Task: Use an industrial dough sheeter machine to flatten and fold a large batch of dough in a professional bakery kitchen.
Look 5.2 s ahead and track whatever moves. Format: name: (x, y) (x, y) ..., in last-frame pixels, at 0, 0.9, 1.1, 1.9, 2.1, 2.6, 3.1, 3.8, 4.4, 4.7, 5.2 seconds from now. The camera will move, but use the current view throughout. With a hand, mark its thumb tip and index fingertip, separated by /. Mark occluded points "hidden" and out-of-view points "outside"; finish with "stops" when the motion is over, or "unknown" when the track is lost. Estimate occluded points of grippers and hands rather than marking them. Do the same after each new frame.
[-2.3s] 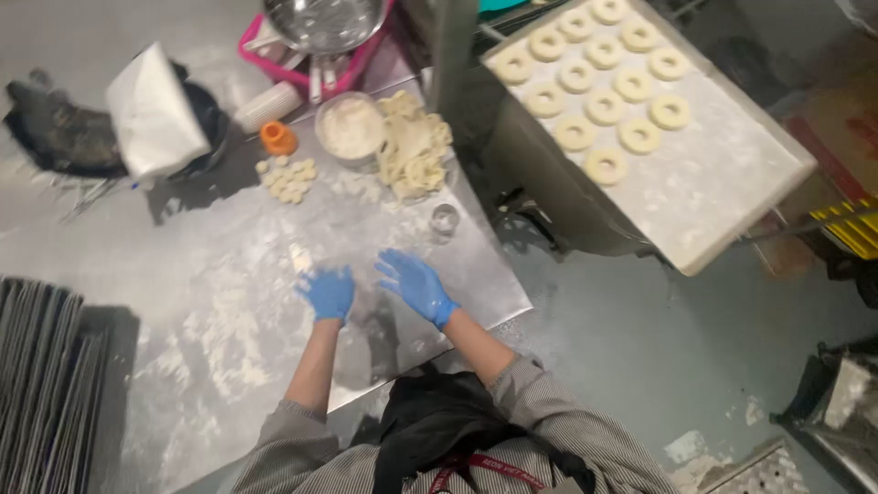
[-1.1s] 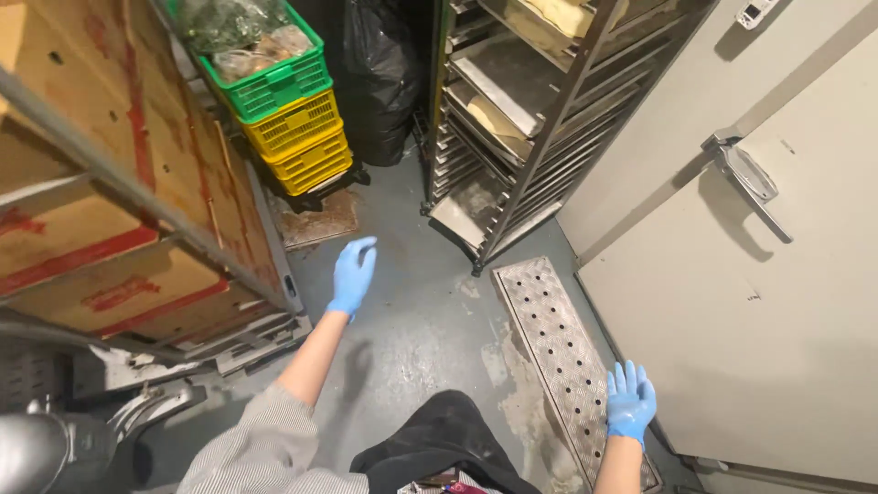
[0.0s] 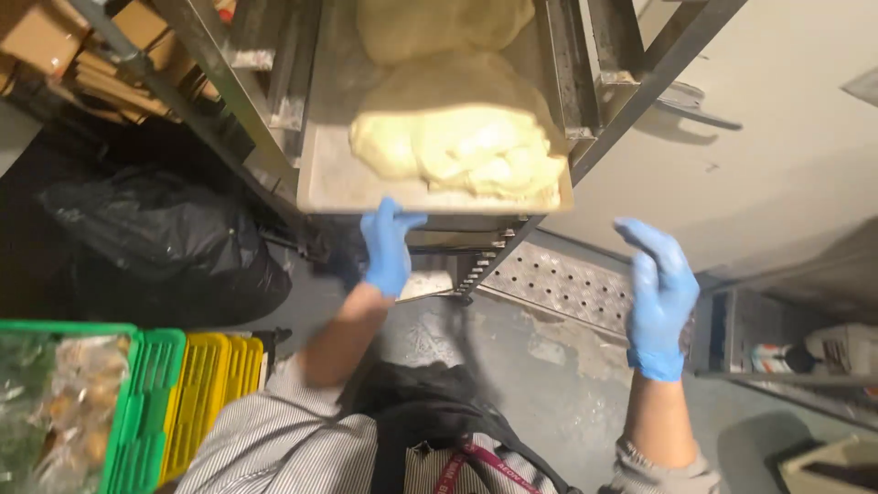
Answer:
large dough slab: (457, 148) (466, 208) (459, 211) outside outside outside outside outside outside outside outside
white baking tray: (428, 117) (373, 165) (370, 168) (526, 206) hidden hidden hidden hidden hidden hidden hidden
left hand: (393, 202)/(400, 208) (338, 288)/(355, 297) (334, 286)/(350, 283) (646, 346)/(656, 355) (730, 420)/(733, 427) outside outside outside outside outside outside
right hand: (639, 253)/(632, 225) (426, 140)/(438, 153) (384, 208)/(391, 172) outside outside outside outside outside outside outside outside

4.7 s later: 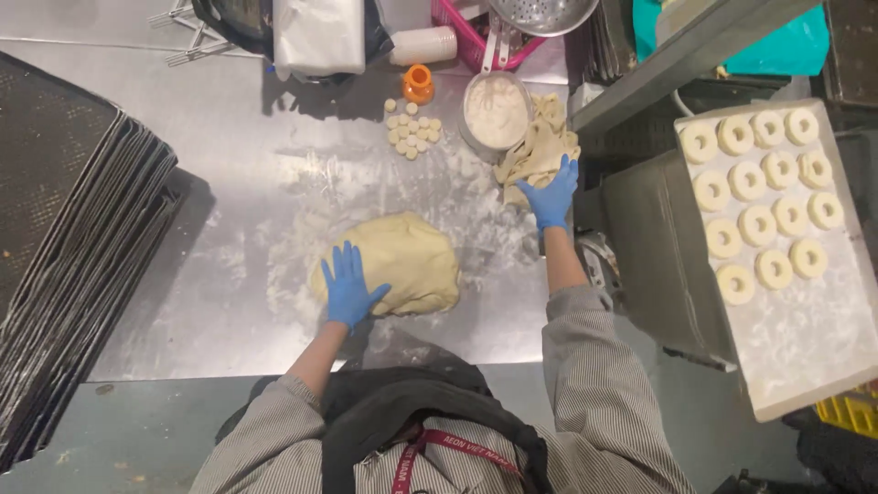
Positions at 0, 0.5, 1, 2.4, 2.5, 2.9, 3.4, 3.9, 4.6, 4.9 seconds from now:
large dough slab: (391, 265) (389, 265) (394, 256) (388, 271) (384, 275) (373, 279) (375, 268) (388, 266) stops
pile of dough scraps: (538, 148) (531, 162) (567, 144) (409, 254) (401, 264) (370, 285) (383, 290) (397, 288) (380, 271) (384, 268)
left hand: (391, 285)/(353, 245) (417, 257)/(382, 214) (409, 268)/(375, 223) (375, 277)/(347, 247) (380, 287)/(362, 272) (342, 292)/(329, 267) (363, 221)/(358, 230) (381, 202)/(366, 210) (412, 247)/(406, 207) (422, 247)/(415, 208)
right hand: (516, 182)/(568, 153) (547, 120)/(576, 97) (607, 105)/(612, 98) (445, 238)/(445, 231) (416, 256)/(415, 236) (368, 301)/(360, 274) (362, 222)/(373, 228) (381, 208)/(386, 211) (363, 244)/(379, 213) (371, 258)/(387, 228)

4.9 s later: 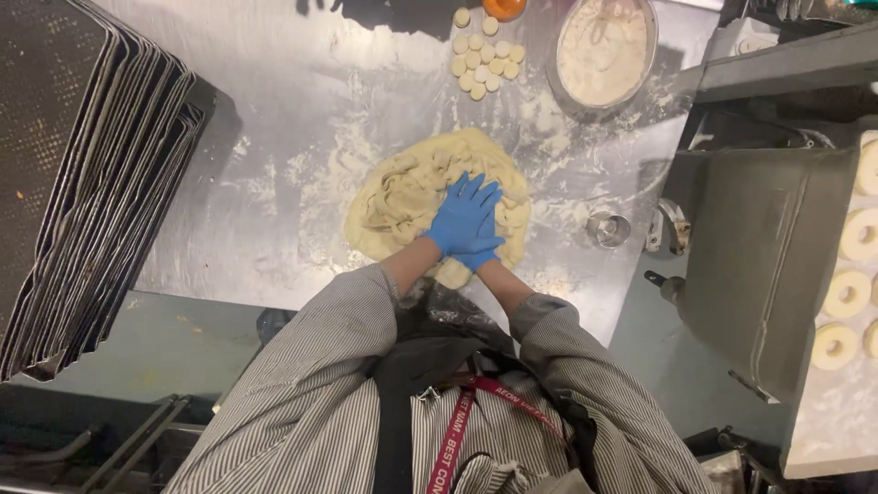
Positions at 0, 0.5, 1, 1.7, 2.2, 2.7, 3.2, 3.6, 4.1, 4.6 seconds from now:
pile of dough scraps: (439, 206) (432, 223) (432, 218) (432, 234) (441, 238) (442, 202) stops
left hand: (500, 243)/(500, 191) (409, 228)/(378, 187) (411, 226)/(389, 179) (404, 223)/(382, 184) (402, 234)/(371, 183) (376, 318)/(335, 301) (340, 357)/(312, 345) (247, 451)/(234, 444) outside outside
right hand: (436, 232)/(459, 198) (389, 237)/(383, 193) (409, 230)/(409, 192) (469, 237)/(492, 213) (490, 225)/(511, 199) (600, 58)/(605, 34) (544, 138)/(544, 133) (534, 310)/(532, 303) (325, 423)/(311, 416) (377, 423)/(376, 408)

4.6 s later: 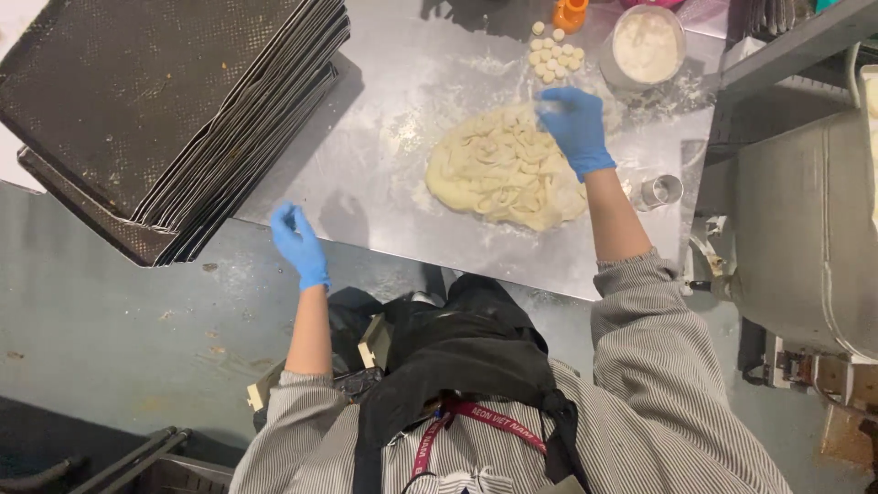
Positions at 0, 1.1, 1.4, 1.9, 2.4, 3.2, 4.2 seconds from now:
large dough slab: (505, 167) (521, 181) (517, 160) (242, 100) (31, 257) outside outside
pile of dough scraps: (512, 169) (522, 195) (518, 168) (256, 114) (46, 262) outside outside
left hand: (298, 211)/(291, 206) (511, 140)/(489, 114) (481, 106)/(461, 85) outside outside outside outside
right hand: (549, 111)/(550, 97) (586, 146)/(587, 123) (567, 122)/(564, 99) (114, 86)/(68, 27) outside outside outside

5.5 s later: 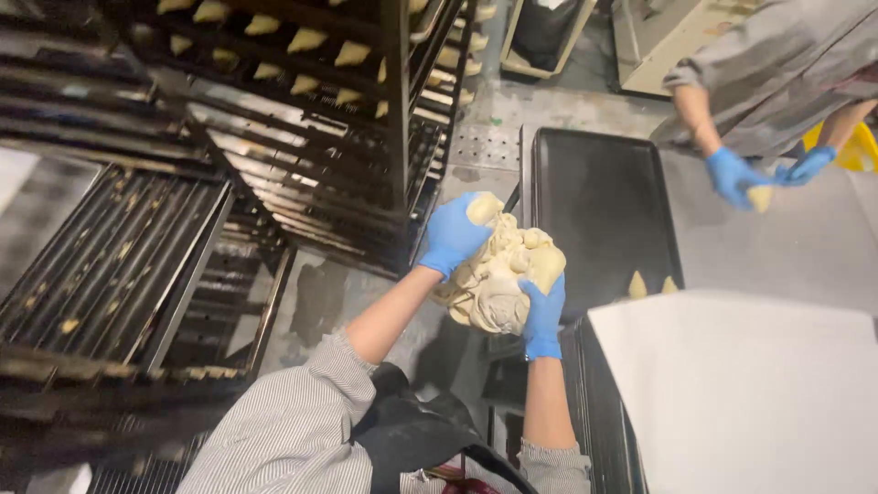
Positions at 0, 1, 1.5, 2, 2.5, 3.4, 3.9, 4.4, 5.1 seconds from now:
large dough slab: (502, 266) (618, 19) outside outside outside outside outside stops
pile of dough scraps: (497, 276) (615, 21) outside outside outside outside outside stops
thin direction lever with small black knobs: hidden hidden outside outside outside outside outside outside (798, 15)
left hand: (495, 222)/(486, 193) outside outside outside outside outside outside outside outside
right hand: (520, 283)/(547, 255) (626, 37)/(649, 29) outside outside outside outside outside outside (793, 15)/(797, 4)

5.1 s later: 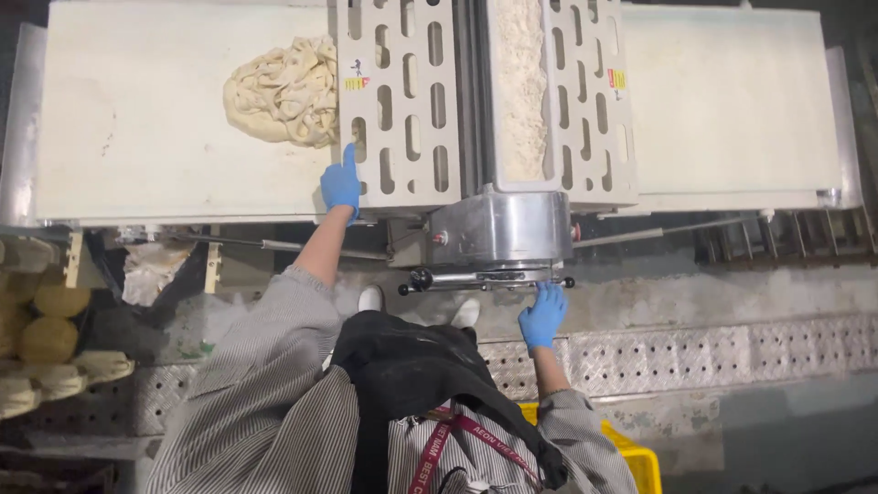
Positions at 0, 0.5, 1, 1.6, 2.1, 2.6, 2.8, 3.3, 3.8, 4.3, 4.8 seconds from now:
slotted sheeter safety guard: (399, 99) (388, 81) (383, 86) (379, 82) (384, 83) (404, 81) stops
thickness lever with large black knob: (442, 279) (442, 279) (442, 279) (442, 279) (442, 279) (442, 279) (442, 279) (444, 273) (541, 258) (534, 264) (523, 269)
thin direction lever with small black knobs: (549, 283) (532, 275) (531, 279) (531, 281) (534, 275) (541, 276) (541, 279) (545, 276) (573, 273) (588, 273) (588, 273)
left hand: (346, 166)/(346, 142) (328, 156)/(322, 136) (322, 169)/(317, 140) (317, 153)/(317, 174) (332, 168)/(321, 167) (340, 185)/(320, 185) (379, 236)/(393, 247) (404, 250)/(413, 268) (519, 272)/(510, 256) (534, 276)/(552, 256) (532, 272)/(553, 250)
right hand: (525, 307)/(534, 286) (521, 294)/(531, 262) (521, 295)/(529, 264) (519, 295)/(528, 264) (522, 293)/(527, 265) (523, 293)/(528, 269) (523, 294)/(527, 268) (524, 292)/(529, 267) (541, 279)/(548, 275) (620, 176)/(607, 183) (608, 185)/(610, 187)

